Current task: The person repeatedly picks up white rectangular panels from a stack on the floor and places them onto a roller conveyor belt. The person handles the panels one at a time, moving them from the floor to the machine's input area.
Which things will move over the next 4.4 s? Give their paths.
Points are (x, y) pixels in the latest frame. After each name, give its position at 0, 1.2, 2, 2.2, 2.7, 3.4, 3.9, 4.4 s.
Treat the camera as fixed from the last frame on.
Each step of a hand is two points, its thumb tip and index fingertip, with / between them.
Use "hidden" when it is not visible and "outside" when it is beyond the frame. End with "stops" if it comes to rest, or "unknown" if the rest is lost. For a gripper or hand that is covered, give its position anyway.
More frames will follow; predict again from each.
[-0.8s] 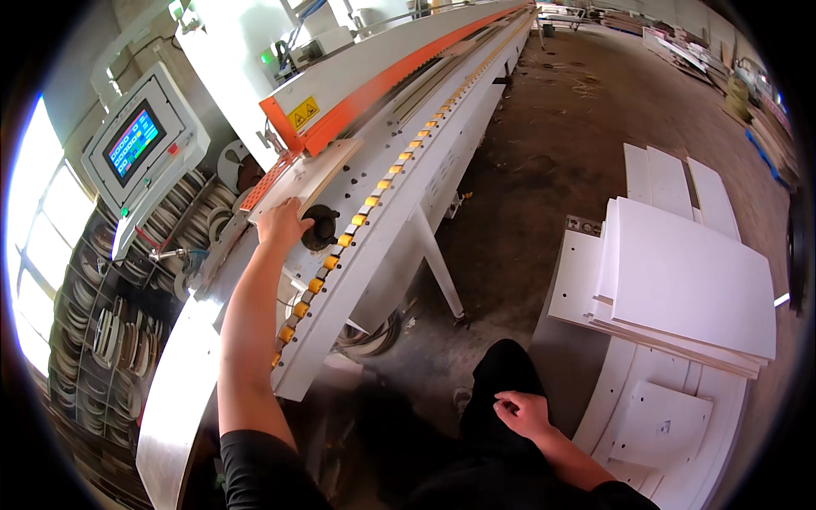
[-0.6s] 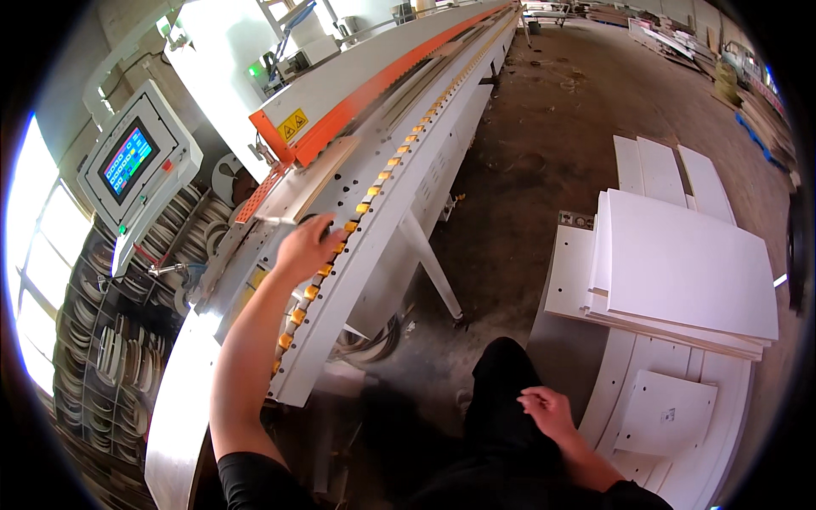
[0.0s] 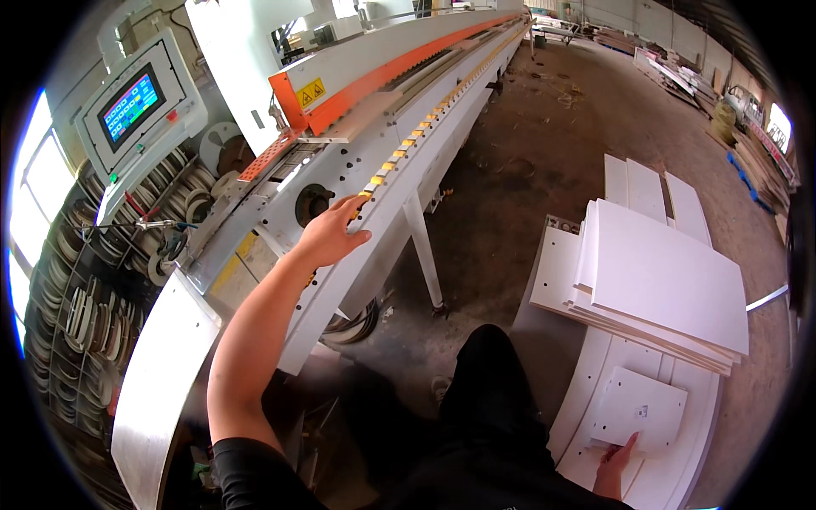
small white rectangular panel: (639, 411) (616, 384) (393, 278) (313, 227) (258, 217) (307, 160) (334, 140) (334, 140)
left hand: (367, 235)/(365, 196) (412, 277)/(422, 229) (288, 314)/(291, 299) (233, 295)/(232, 273) (235, 281)/(227, 261) (300, 205)/(288, 191) (368, 224)/(364, 195) (364, 223)/(361, 196)
right hand: (637, 433)/(619, 443) (610, 412)/(600, 404) (444, 381)/(440, 350) (469, 383)/(470, 360) (476, 399)/(476, 385) (484, 392)/(485, 383) (650, 427)/(641, 435) (634, 435)/(624, 444)

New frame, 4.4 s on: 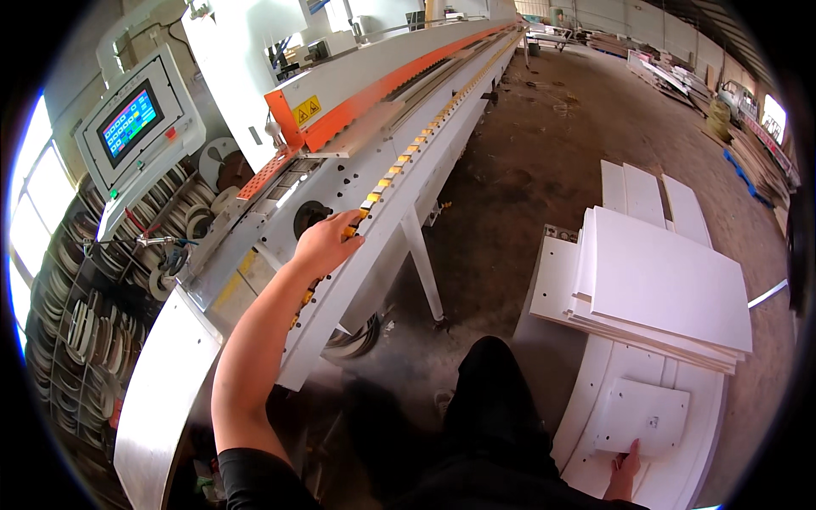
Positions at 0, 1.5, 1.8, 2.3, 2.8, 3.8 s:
small white rectangular panel: (644, 419) (509, 332) (411, 297) (252, 235) (257, 231) hidden
left hand: (361, 241)/(357, 214) (419, 380)/(434, 359) (305, 346)/(308, 330) (213, 303)/(209, 287) (238, 289)/(228, 275) (339, 230)/(339, 216)
right hand: (639, 439)/(630, 448) (494, 386)/(490, 360) (437, 407)/(432, 372) (486, 403)/(489, 381) (482, 407)/(483, 395) (593, 425)/(583, 429)

